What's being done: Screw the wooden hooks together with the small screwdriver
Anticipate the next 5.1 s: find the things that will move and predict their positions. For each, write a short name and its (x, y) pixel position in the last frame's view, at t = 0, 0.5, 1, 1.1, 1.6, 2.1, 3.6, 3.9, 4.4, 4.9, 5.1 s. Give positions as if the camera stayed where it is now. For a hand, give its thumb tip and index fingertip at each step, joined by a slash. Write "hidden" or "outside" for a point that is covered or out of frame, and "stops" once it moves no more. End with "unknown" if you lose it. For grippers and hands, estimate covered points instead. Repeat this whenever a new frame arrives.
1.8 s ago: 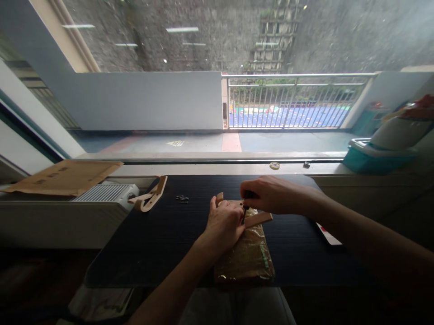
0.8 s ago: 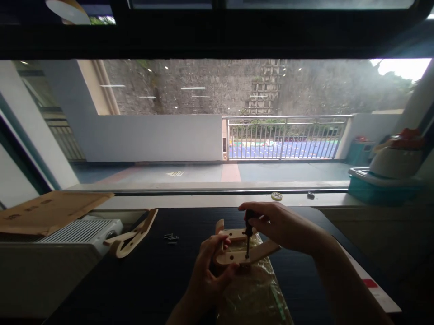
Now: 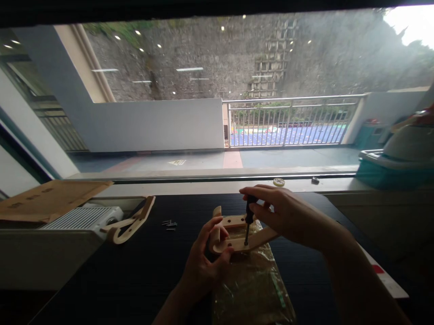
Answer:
left hand: (229, 246)/(222, 220) (231, 250)/(223, 217) (228, 251)/(224, 217) (228, 251)/(224, 217) (227, 249)/(224, 217) (227, 250)/(224, 218) (245, 251)/(245, 247) (246, 244)/(243, 250) stops
right hand: (252, 208)/(237, 193) (248, 211)/(235, 200) (249, 212)/(238, 200) (247, 213)/(239, 201) (249, 212)/(232, 201) (250, 212)/(235, 198) (244, 219)/(239, 218) (243, 220)/(243, 224) (246, 221)/(245, 220) (247, 213)/(255, 217) (251, 216)/(252, 217)

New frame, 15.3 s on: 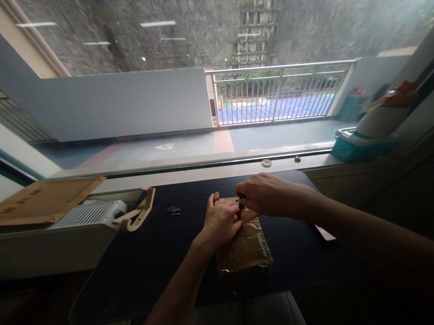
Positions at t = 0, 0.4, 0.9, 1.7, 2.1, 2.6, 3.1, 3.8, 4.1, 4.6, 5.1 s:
right hand: (244, 199)/(248, 202) (242, 203)/(246, 208) (241, 201)/(246, 205) (247, 203)/(247, 207) (245, 205)/(248, 210) (249, 210)/(249, 214) (244, 204)/(246, 205) stops

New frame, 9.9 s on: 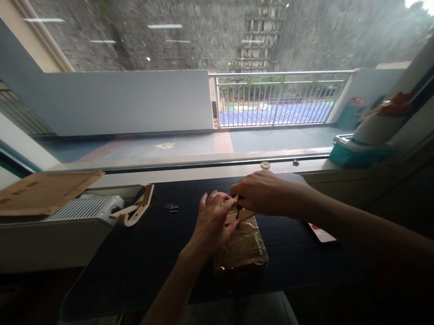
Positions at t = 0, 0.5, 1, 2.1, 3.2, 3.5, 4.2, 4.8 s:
left hand: (234, 219)/(238, 202) (224, 223)/(218, 208) (224, 223)/(218, 208) (229, 222)/(236, 221) stops

